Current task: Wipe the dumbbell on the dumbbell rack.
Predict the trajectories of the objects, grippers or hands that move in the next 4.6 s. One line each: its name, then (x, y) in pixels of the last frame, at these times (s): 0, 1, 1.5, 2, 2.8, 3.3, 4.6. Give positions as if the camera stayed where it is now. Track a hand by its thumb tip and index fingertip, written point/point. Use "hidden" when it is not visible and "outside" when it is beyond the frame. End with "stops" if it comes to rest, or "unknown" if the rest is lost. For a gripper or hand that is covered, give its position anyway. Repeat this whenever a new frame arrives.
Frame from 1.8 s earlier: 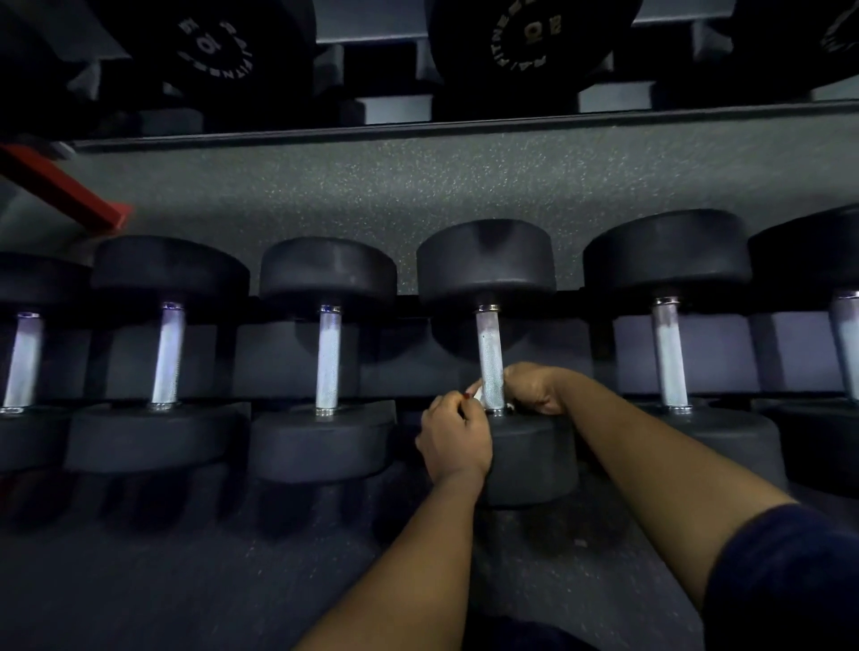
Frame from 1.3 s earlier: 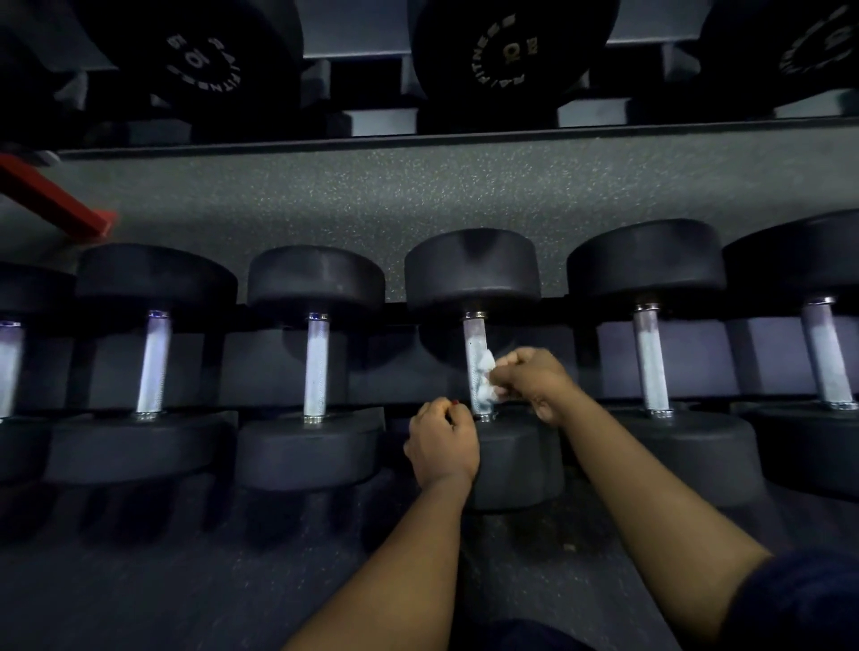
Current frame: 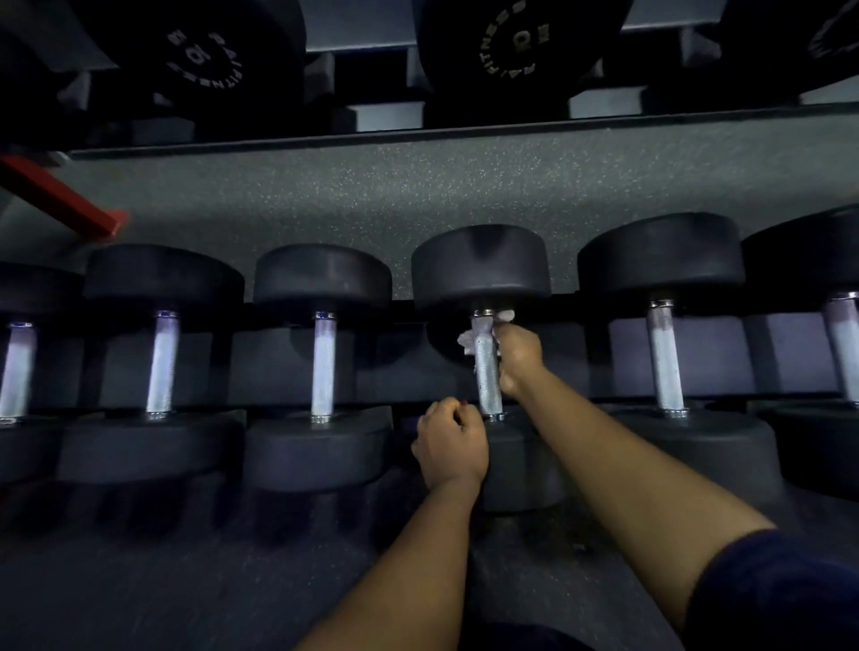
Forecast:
crumpled white wipe: (481, 336) (462, 329) (485, 378) (481, 351) (451, 375) (488, 398) (627, 378)
left hand: (463, 406)/(464, 430) (460, 406)/(464, 430) (461, 405)/(465, 430) (461, 407)/(465, 431) (461, 405)/(468, 430) (463, 403)/(467, 428) (563, 345)/(571, 367)
right hand: (489, 327)/(470, 334) (477, 347)/(471, 342) (488, 372)/(473, 384) (495, 350)/(487, 347) (469, 380)/(463, 348) (495, 397)/(510, 403) (639, 382)/(659, 364)

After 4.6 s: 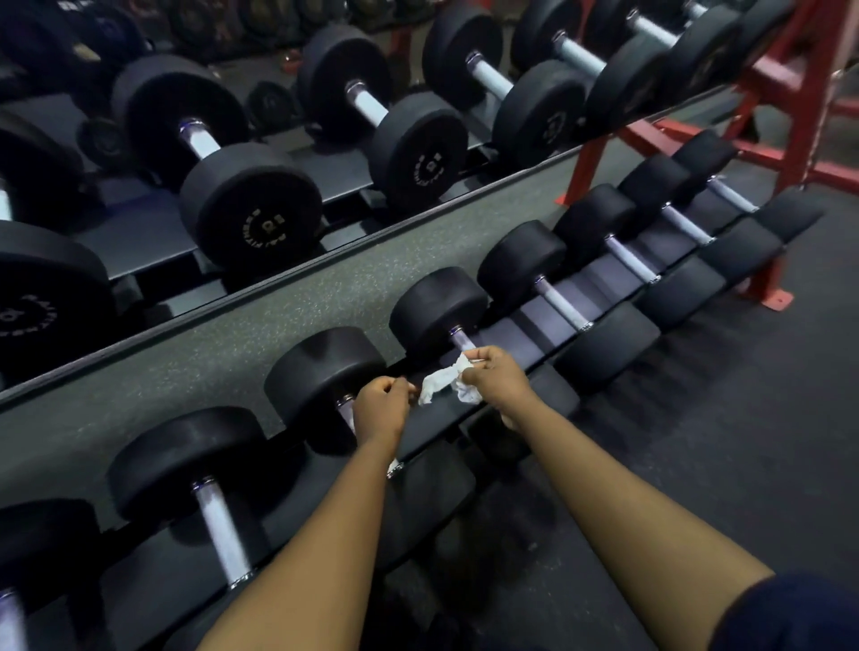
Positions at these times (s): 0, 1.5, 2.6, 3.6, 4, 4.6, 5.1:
crumpled white wipe: (452, 381) (498, 340) (537, 343) (492, 364) (499, 383) (485, 362) (470, 357)
left hand: (404, 384)/(416, 394) (538, 396)/(519, 388) (510, 364)/(516, 367) (475, 374)/(478, 372) (472, 383)/(468, 382) (487, 396)/(490, 390) (489, 395)/(486, 385)
right hand: (459, 379)/(462, 362) (504, 333)/(501, 324) (543, 334)/(535, 327) (494, 354)/(486, 353) (507, 378)/(499, 379) (487, 348)/(473, 345) (482, 358)/(466, 353)

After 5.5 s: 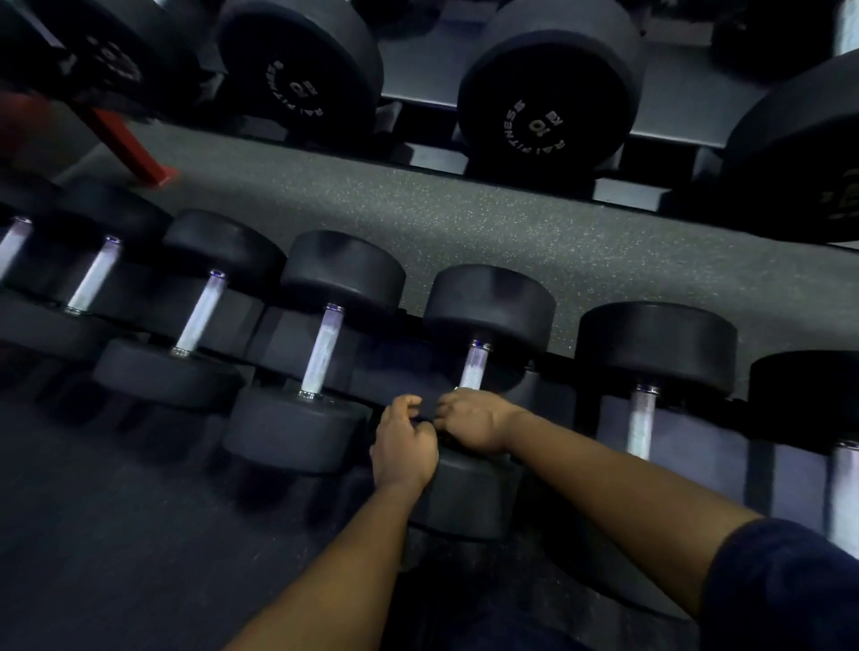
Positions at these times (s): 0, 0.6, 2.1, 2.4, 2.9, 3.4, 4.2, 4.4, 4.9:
crumpled white wipe: hidden hidden (470, 438) (468, 432) (457, 432) (453, 438) (445, 438) (450, 433) (457, 351)
right hand: (440, 426)/(437, 424) (444, 420)/(451, 416) (469, 447)/(474, 431) (463, 441)/(459, 424) (456, 442)/(449, 420) (464, 442)/(463, 426) (445, 424)/(441, 422) (462, 421)/(459, 426) (465, 380)/(470, 377)

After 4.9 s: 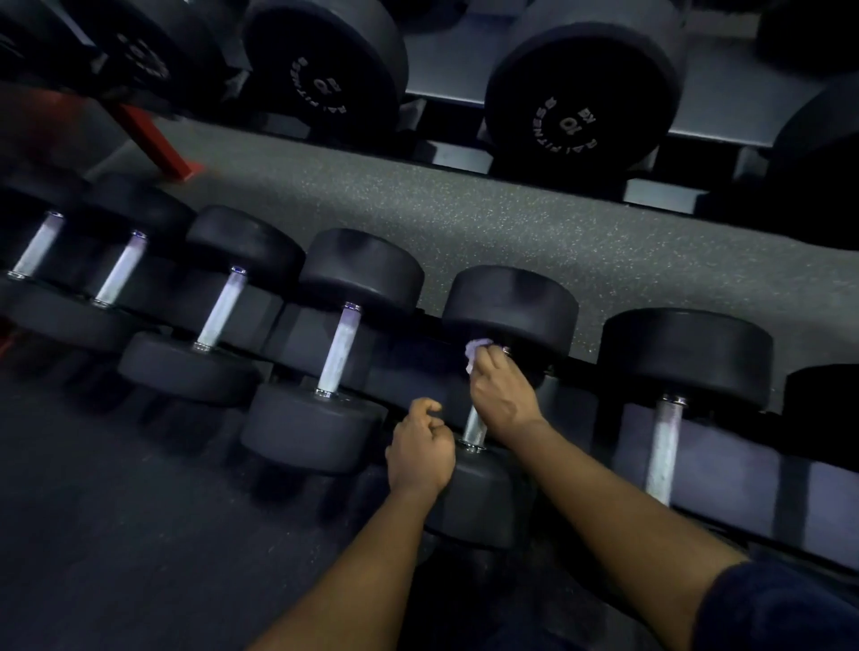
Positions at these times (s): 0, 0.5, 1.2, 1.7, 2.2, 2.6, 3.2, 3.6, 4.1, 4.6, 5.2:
crumpled white wipe: (475, 353) (496, 361) (489, 378) (471, 372) (464, 417) (477, 400) (554, 418) (630, 440) (685, 479) (679, 479) (684, 457)
left hand: (437, 431)/(441, 410) (436, 429)/(442, 409) (438, 429)/(446, 414) (442, 429)/(458, 431) (434, 431)/(435, 406) (437, 428)/(437, 404) (483, 414)/(483, 415) (559, 423)/(561, 430) (656, 503)/(644, 505) (654, 508)/(652, 516) (657, 503)/(656, 514)
right hand: (482, 383)/(487, 380) (491, 369)/(503, 359) (499, 364)/(481, 371) (478, 390)/(468, 380) (461, 417)/(462, 409) (484, 420)/(474, 403) (549, 421)/(554, 417) (625, 442)/(630, 440) (679, 501)/(676, 487) (677, 491)/(676, 490) (693, 459)/(675, 436)

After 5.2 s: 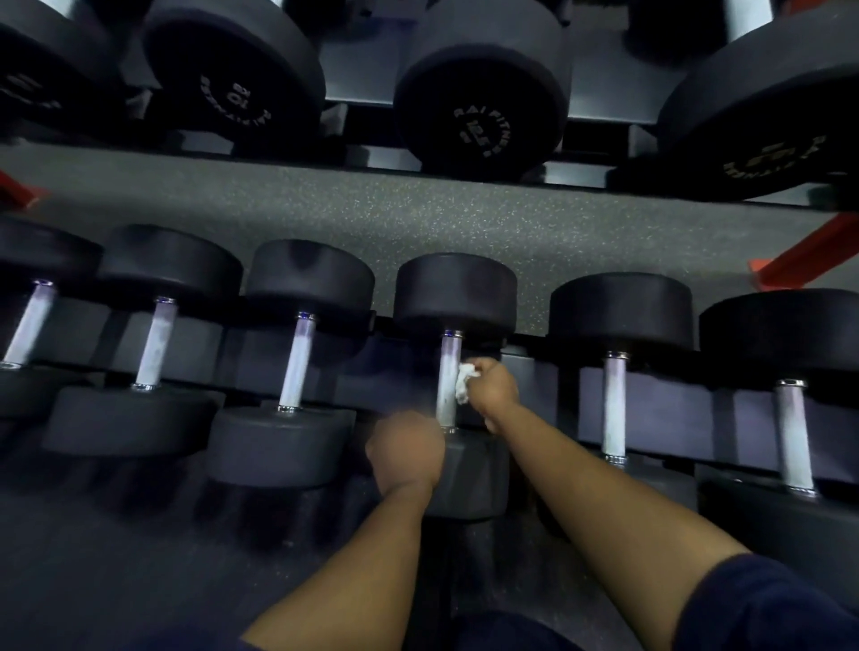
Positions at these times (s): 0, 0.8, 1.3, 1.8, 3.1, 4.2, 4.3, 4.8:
crumpled white wipe: (466, 381) (456, 377) (431, 376) (423, 386) (438, 418) (453, 337) (453, 339) (439, 353)
right hand: (469, 381)/(460, 366) (449, 381)/(458, 378) (438, 404)/(435, 404) (418, 412)/(417, 416) (447, 425)/(437, 421) (451, 338)/(458, 341) (456, 340)/(460, 341) (455, 348)/(438, 348)

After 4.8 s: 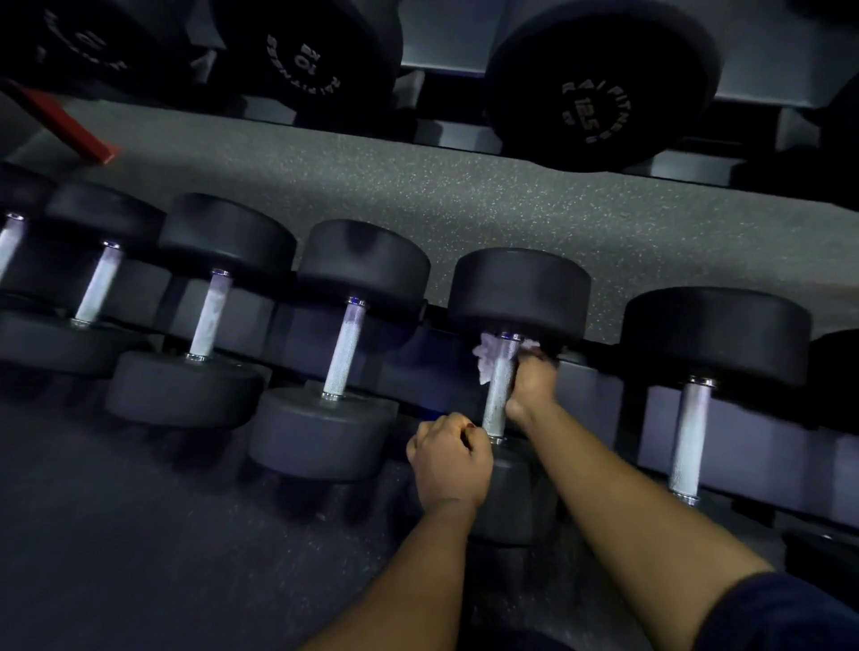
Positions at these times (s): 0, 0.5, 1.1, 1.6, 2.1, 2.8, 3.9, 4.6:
crumpled white wipe: (495, 354) (510, 352) (467, 378) (519, 385) (512, 369) (492, 375) (638, 434) (852, 505)
left hand: (471, 426)/(475, 438) (469, 429)/(474, 439) (471, 429)/(475, 440) (470, 428)/(476, 441) (470, 431)/(475, 443) (472, 428)/(475, 437) (637, 435)/(640, 424) (850, 502)/(856, 495)
right hand: (514, 352)/(494, 348) (505, 362)/(506, 349) (477, 395)/(477, 393) (518, 391)/(513, 395) (512, 368)/(509, 370) (478, 426)/(483, 431) (645, 432)/(650, 426) (858, 513)/outside

